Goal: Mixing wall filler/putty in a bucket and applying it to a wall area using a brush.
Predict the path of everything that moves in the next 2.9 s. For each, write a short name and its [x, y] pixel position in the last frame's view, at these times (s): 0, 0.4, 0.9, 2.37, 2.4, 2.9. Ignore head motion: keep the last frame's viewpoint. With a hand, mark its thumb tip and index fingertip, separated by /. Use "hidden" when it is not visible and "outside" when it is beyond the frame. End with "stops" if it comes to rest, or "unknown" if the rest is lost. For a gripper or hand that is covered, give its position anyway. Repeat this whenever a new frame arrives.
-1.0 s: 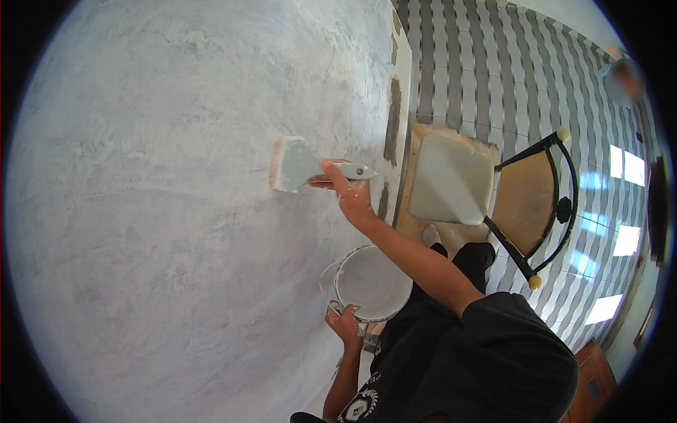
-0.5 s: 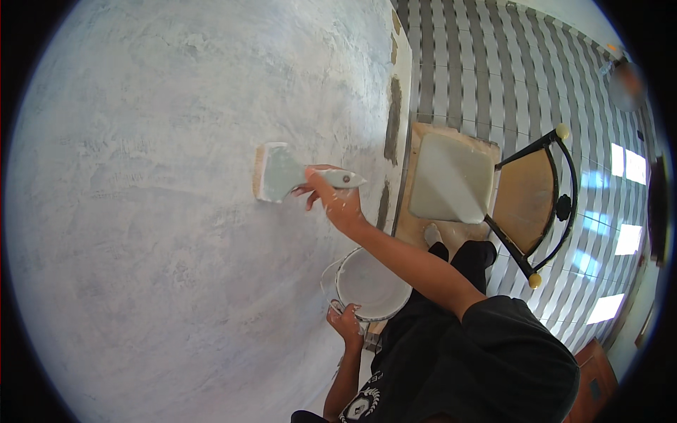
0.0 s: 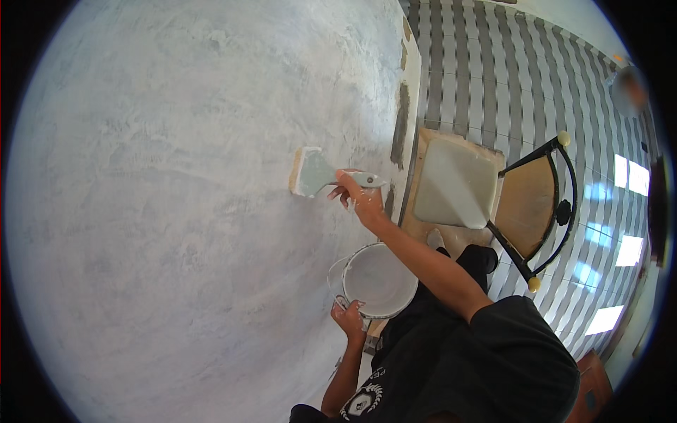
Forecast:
wide gray-green paintbrush: [322, 173] [319, 185] [337, 168] [373, 250] [376, 245] [406, 217]
small white plastic bucket: [379, 280] [378, 281] [380, 284] [385, 248] [386, 248] [388, 237]
left hand: [358, 302]/[349, 309] [356, 304]/[349, 312] [359, 305]/[351, 312] [366, 268]/[360, 271] [366, 267]/[359, 271] [365, 257]/[359, 261]
right hand: [336, 174]/[330, 177] [339, 185]/[334, 186] [329, 170]/[336, 180] [370, 258]/[374, 253] [370, 255]/[374, 252] [425, 208]/[423, 217]

